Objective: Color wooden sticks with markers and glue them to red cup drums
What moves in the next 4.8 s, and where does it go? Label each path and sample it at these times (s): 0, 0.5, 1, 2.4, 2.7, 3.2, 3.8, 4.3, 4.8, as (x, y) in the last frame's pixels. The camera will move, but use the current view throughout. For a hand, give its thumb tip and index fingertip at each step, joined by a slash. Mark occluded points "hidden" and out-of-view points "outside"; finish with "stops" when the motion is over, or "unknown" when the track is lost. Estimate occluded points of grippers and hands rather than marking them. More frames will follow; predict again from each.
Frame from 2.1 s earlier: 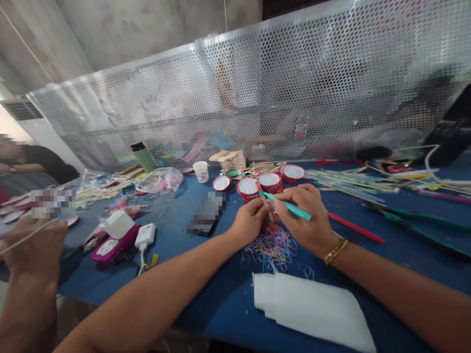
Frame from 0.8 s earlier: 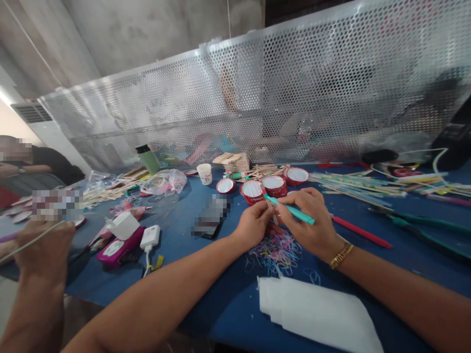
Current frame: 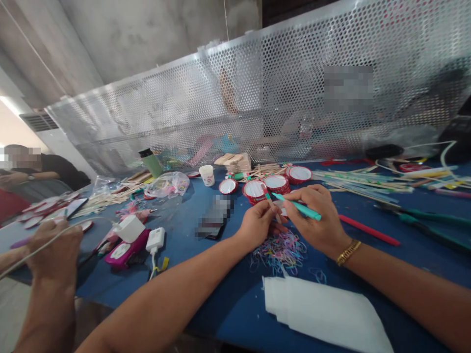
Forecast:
teal marker: (297, 206) (294, 209) (296, 208) (298, 204) (301, 202) (305, 200) (292, 214) (291, 221) (303, 222)
right hand: (284, 204)/(284, 203) (283, 206)/(281, 205) (283, 206)/(282, 205) (285, 204)/(280, 198) (287, 200)/(283, 194) (291, 199)/(285, 194) (280, 212)/(272, 206) (280, 219)/(279, 205) (289, 216)/(289, 212)

